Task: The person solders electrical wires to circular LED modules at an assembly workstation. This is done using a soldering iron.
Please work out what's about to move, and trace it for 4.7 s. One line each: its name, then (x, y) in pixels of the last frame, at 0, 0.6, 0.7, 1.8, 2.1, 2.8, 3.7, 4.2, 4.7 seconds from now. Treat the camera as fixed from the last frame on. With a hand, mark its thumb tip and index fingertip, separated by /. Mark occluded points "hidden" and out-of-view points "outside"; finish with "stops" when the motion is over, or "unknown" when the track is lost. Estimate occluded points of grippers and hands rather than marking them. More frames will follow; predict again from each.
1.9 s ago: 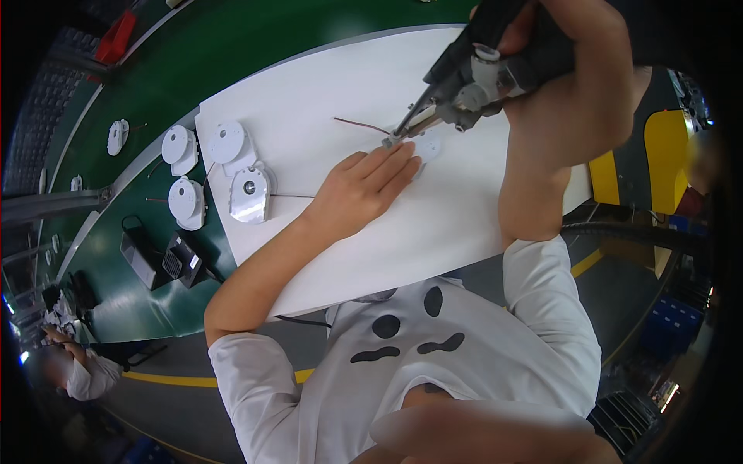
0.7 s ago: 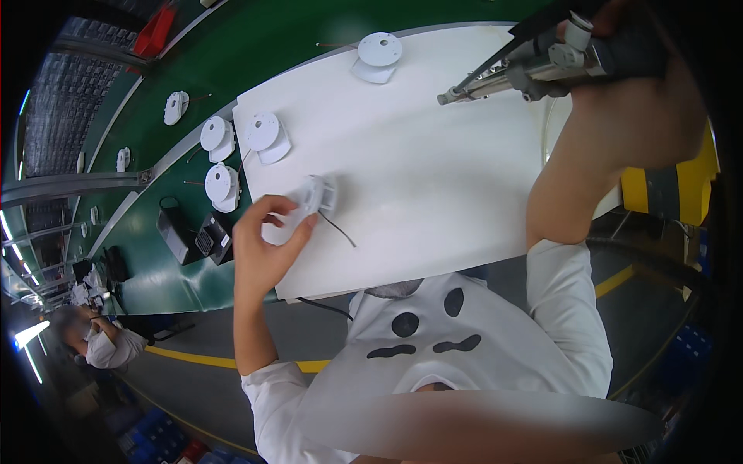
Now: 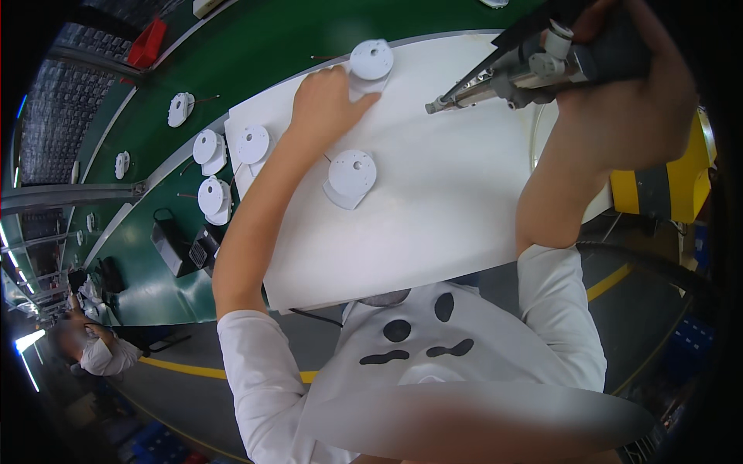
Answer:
auto-feed power screwdriver: (540, 67) (518, 77) (508, 82) (418, 78) (499, 61) (459, 83) (557, 52) (517, 56) (513, 65)
white round wired module: (370, 65) (400, 19) (400, 19) (400, 19) (400, 19) (400, 19) (400, 19) (400, 19) hidden
white round wired module: (351, 177) (355, 174) (368, 161) (377, 128) (408, 143) (398, 148) (343, 9) stops
white round wired module: (180, 109) (180, 109) (180, 109) (180, 109) (180, 109) (180, 109) (180, 109) (180, 109) (323, 68)
left hand: (372, 92)/(344, 84) (346, 205)/(356, 179) (363, 194)/(375, 170) (392, 170)/(400, 148) (400, 180)/(416, 165) (400, 183)/(415, 165) (324, 44)/(302, 19) (329, 97)/(328, 97) (333, 95)/(346, 77)

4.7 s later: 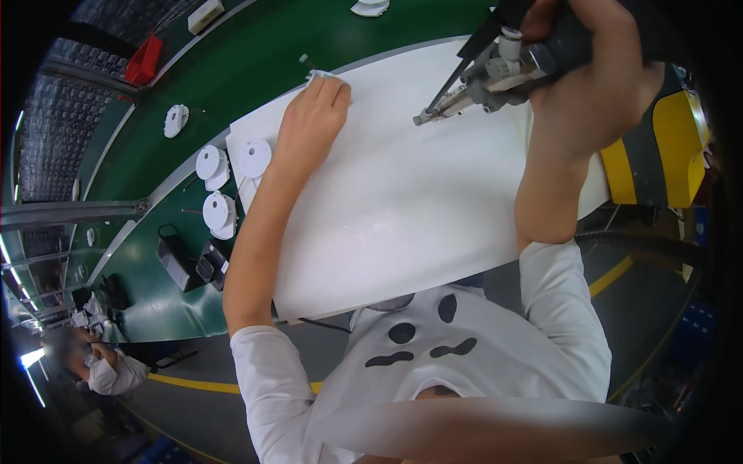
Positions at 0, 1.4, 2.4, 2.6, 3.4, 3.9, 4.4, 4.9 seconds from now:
auto-feed power screwdriver: (506, 72) (456, 71) (458, 67) (444, 71) (457, 80) (431, 91) (518, 52) (539, 53)
white round wired module: (326, 81) (374, 132) (384, 133) (386, 132) (417, 149) (422, 151) (415, 120) (344, 13)
white round wired module: (175, 121) (175, 121) (175, 121) (175, 121) (175, 121) (175, 121) (175, 121) (286, 37)
left hand: (334, 107)/(346, 88) (396, 173)/(404, 149) (400, 171)/(406, 148) (398, 172)/(406, 150) (409, 186)/(419, 165) (411, 187)/(421, 166) (406, 152)/(416, 132) (280, 53)/(279, 47)

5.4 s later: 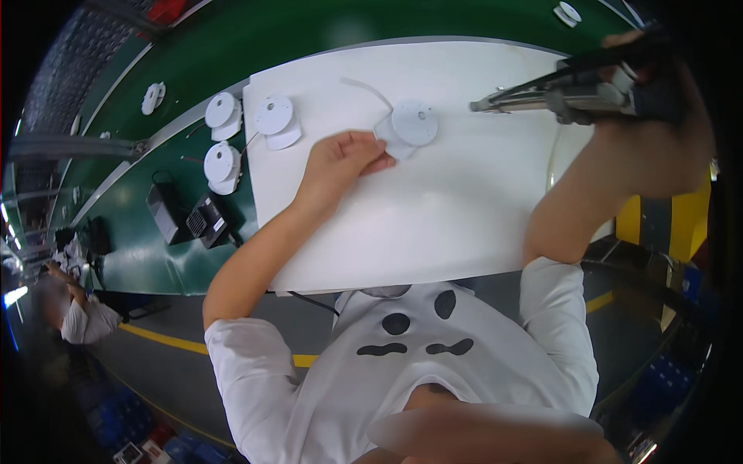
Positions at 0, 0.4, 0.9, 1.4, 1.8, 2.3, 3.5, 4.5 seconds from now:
auto-feed power screwdriver: (598, 93) (548, 109) (532, 101) (549, 84) (571, 86) (519, 90) (595, 97) (549, 106)
white round wired module: (409, 128) (430, 130) (421, 118) (434, 126) (453, 135) (449, 139) (522, 29) (522, 29)
white round wired module: (153, 97) (153, 97) (153, 97) (153, 97) (153, 97) (153, 97) (234, 41) (441, 129)
left hand: (379, 138)/(384, 143) (423, 180)/(432, 156) (426, 172)/(431, 152) (425, 169)/(437, 152) (427, 174)/(442, 158) (427, 175)/(441, 160) (241, 47)/(234, 38) (410, 175)/(424, 153)
right hand: (660, 58)/(640, 31) (628, 31)/(601, 7) (612, 27)/(578, 3) (621, 35)/(600, 20) unknown

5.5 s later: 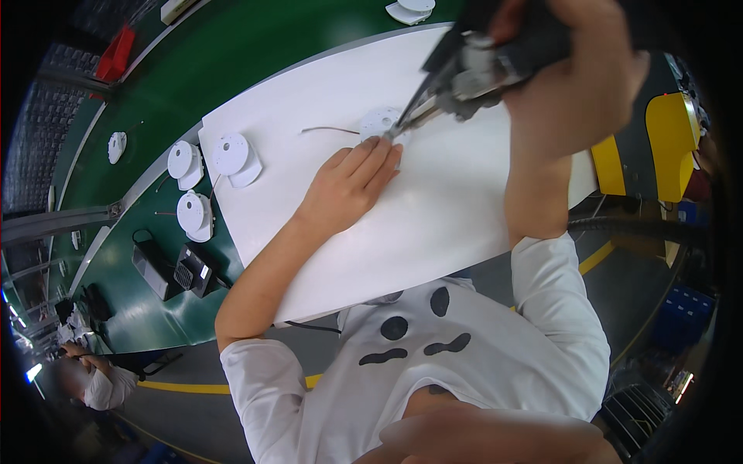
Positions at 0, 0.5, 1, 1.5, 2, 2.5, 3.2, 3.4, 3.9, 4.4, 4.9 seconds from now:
auto-feed power screwdriver: (476, 72) (526, 68) (484, 84) (465, 75) (551, 67) (550, 75) (493, 82) (474, 82) (542, 61) (490, 87) (501, 91)
white round wired module: (383, 126) (419, 142) (417, 147) (415, 147) (269, 38) stops
white round wired module: (237, 158) (237, 158) (237, 158) (237, 158) (306, 144) (372, 137) (390, 130) (389, 130) (417, 141) (426, 151) (430, 149)
left hand: (386, 168)/(394, 145) (394, 178)/(414, 161) (388, 179)/(414, 162) (386, 175)/(412, 158) (274, 147)/(248, 117) (391, 173)/(392, 150) (398, 170)/(401, 149) (396, 171)/(398, 150) (403, 182)/(416, 160) stops
right hand: outside (617, 11)/outside outside outside unknown

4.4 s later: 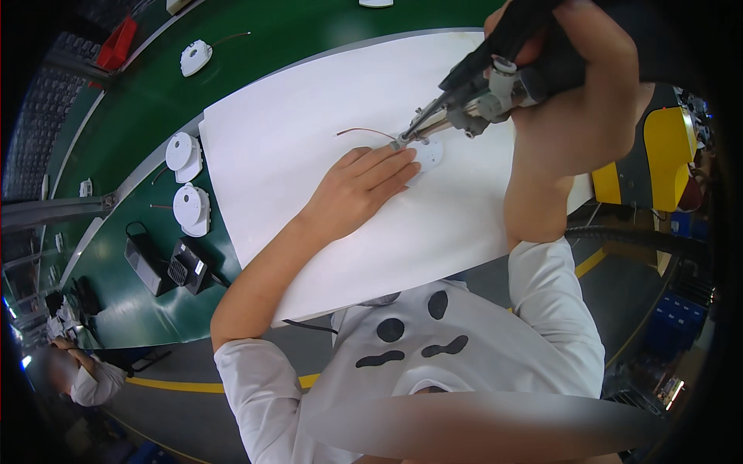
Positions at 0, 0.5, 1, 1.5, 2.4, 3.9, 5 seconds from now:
auto-feed power screwdriver: (490, 93) (499, 97) (491, 81) (555, 76) (486, 101) (503, 94) (552, 70)
white round wired module: (421, 154) (425, 152) (424, 149) (304, 8) stops
white round wired module: (196, 57) (196, 57) (196, 57) (237, 28) (371, 135) (411, 152) (333, 35)
left hand: (397, 187)/(413, 165) (400, 187)/(413, 166) (391, 180)/(410, 163) (244, 42)/(234, 29) (372, 179)/(377, 150) (387, 188)/(403, 170) (283, 133)/(244, 95)
right hand: outside (552, 31)/(549, 9) outside (646, 29)/(622, 5) outside (570, 19)/outside (639, 43)/outside

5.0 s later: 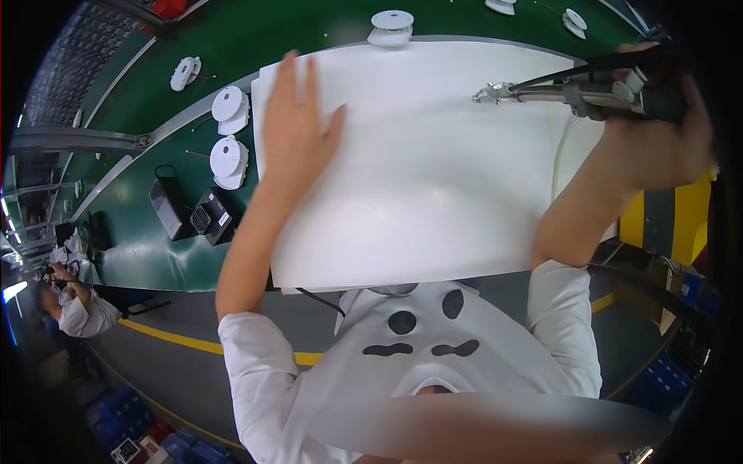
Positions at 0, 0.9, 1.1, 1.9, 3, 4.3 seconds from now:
auto-feed power screwdriver: (604, 95) (583, 108) hidden hidden (523, 93) (571, 147)
white round wired module: (229, 161) (421, 130) (422, 121) (427, 124) (456, 145) (441, 137)
left hand: (338, 105)/(309, 59) (425, 168)/(403, 96) (420, 174)/(432, 134) (427, 168)/(435, 146) (428, 178)/(449, 161) (419, 152)/(425, 145)

